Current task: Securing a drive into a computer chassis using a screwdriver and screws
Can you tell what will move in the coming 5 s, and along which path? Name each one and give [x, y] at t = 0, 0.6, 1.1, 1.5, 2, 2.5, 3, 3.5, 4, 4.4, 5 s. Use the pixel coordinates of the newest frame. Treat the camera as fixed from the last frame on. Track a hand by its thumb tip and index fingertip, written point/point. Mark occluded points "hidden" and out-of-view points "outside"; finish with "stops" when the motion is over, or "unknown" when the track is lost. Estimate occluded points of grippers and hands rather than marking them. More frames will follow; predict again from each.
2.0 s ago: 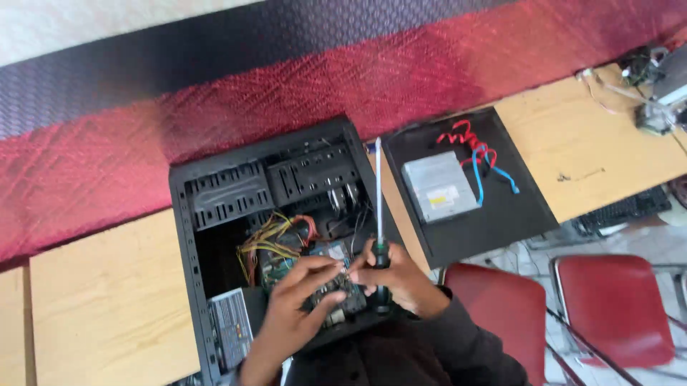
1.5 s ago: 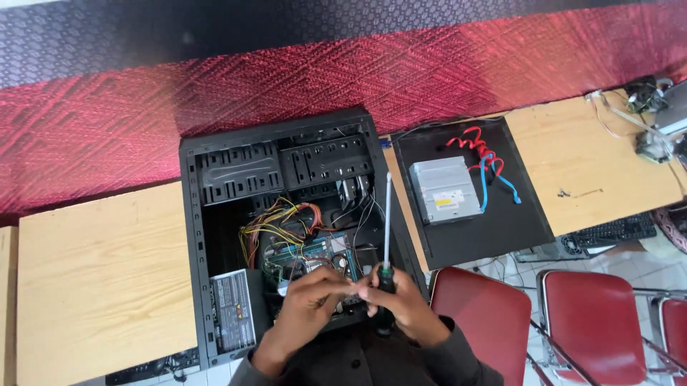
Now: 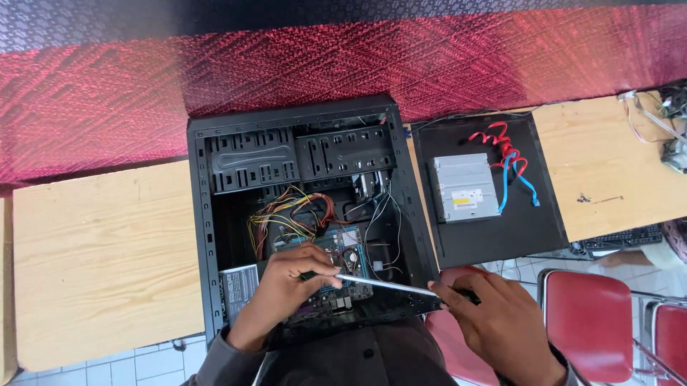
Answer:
screwdriver with black-green handle: [419, 291] [384, 299] [414, 231] [449, 198] [440, 185] [435, 181] [410, 130] [387, 118] [383, 131] [398, 135] [393, 131]
small silver screw: [337, 276] [328, 250] [305, 219] [372, 168] [369, 161] [368, 158] hidden hidden hidden hidden hidden
left hand: [341, 284]/[343, 276] [344, 267]/[353, 260] [341, 227]/[344, 215] [379, 206]/[353, 187] [372, 200]/[355, 177] [372, 198]/[357, 176] [375, 197]/[360, 174] [375, 199]/[362, 177] stops
right hand: [452, 303]/[433, 286] [406, 314]/[390, 304] [464, 254]/[468, 222] [487, 217]/[485, 201] [463, 197]/[469, 185] [451, 192]/[461, 178] [403, 133]/[411, 125] [386, 108]/[406, 60] [393, 127]/[392, 99] [415, 133]/[431, 106] [403, 137]/[396, 94]

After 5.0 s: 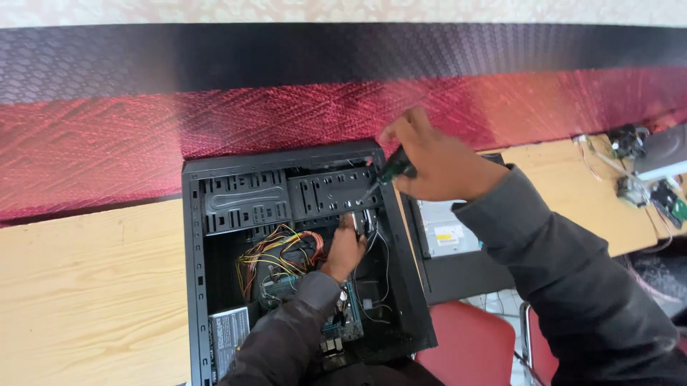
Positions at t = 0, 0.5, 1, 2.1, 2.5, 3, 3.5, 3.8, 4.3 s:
screwdriver with black-green handle: [384, 177] [383, 176] [383, 179] [381, 181] [378, 180] [378, 186] [376, 187] [375, 190] [377, 184]
right hand: [394, 182]/[387, 145] [399, 173]/[391, 141] [387, 164]/[401, 150] [403, 189]/[388, 150] [383, 176]/[401, 160] [394, 194]/[378, 169] [381, 190]/[389, 162] [385, 189]/[373, 177] [392, 176]/[398, 148]

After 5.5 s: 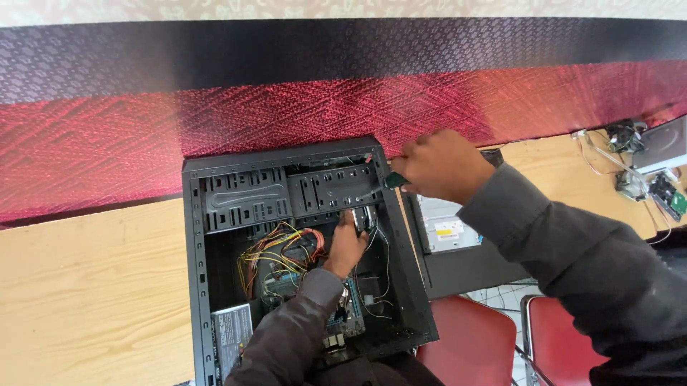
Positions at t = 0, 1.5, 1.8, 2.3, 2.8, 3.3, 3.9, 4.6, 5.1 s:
screwdriver with black-green handle: [390, 182] [421, 198] [413, 199] [411, 199] [395, 185] [384, 176] [432, 71] [392, 287] [395, 283]
left hand: [363, 232]/[348, 212] [238, 238]/[210, 217] [238, 237]/[210, 217] [236, 236]/[209, 217] [236, 238]/[209, 217] [233, 237]/[209, 217] [230, 238]/[210, 218] [225, 240]/[210, 224] [220, 242]/[209, 226]
right hand: [413, 187]/[408, 166] [446, 203]/[454, 186] [436, 204]/[445, 188] [435, 205]/[443, 188] [412, 193]/[403, 171] [388, 159]/[410, 135] [474, 84]/[485, 76] [397, 327]/[399, 320] [399, 317]/[396, 310]

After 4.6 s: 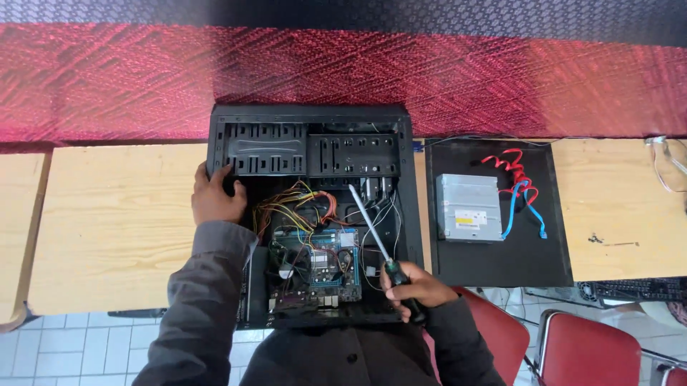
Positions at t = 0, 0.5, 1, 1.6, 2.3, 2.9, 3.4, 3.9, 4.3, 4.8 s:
screwdriver with black-green handle: [386, 257] [390, 257] [398, 247] [401, 243] [404, 244] [439, 250] [436, 189] [417, 235] [373, 307] [438, 241]
open black computer case: [313, 214] [313, 214] [313, 214] [313, 214] [313, 214] [313, 214] [316, 213] [302, 234] [279, 253] [276, 249]
left hand: [238, 186]/[228, 168] [236, 188]/[228, 172] [238, 188]/[231, 171] [241, 187]/[233, 174] [239, 187]/[233, 172] [213, 241]/[164, 223] [247, 309]/[196, 316] [213, 319]/[168, 308] [162, 278]/[134, 255] [194, 303]/[156, 268]
right hand: [383, 297]/[387, 290] [389, 289]/[388, 282] [391, 277]/[388, 270] [390, 271]/[386, 265] [392, 269]/[387, 263] [412, 276]/[426, 269] [410, 216]/[430, 214] [388, 268]/[404, 266] [337, 333]/[357, 346] [404, 265]/[425, 240]

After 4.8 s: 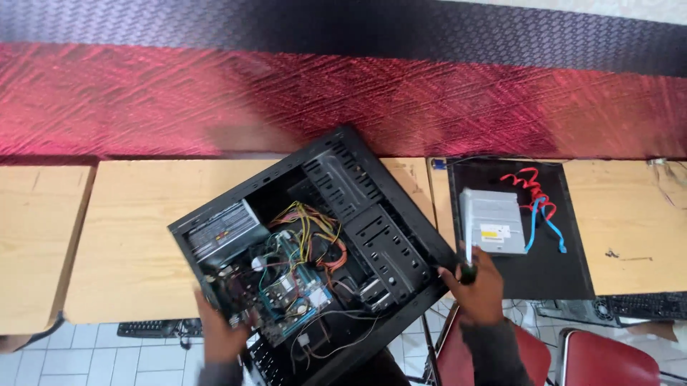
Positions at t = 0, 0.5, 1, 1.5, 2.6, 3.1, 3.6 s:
screwdriver with black-green handle: [468, 252] [457, 289] [437, 282] [399, 262] [372, 268] stops
open black computer case: [317, 257] [334, 242] [329, 244] [331, 241] [320, 245] [325, 245] [325, 248]
silver optical drive: [493, 222] [493, 222] [493, 222] [493, 222] [493, 222] [493, 216] [534, 209]
left hand: [243, 307]/[208, 273] [247, 256]/[233, 214] [239, 249]/[237, 199] [241, 251]/[225, 204] [238, 240]/[219, 206] [240, 244]/[234, 212] [239, 248]/[228, 211]
right hand: [441, 273]/[460, 249] [435, 311]/[452, 308] [431, 301]/[444, 294] [403, 279]/[408, 258] [428, 271]/[437, 245] [468, 244]/[522, 222] [559, 232]/[541, 212]

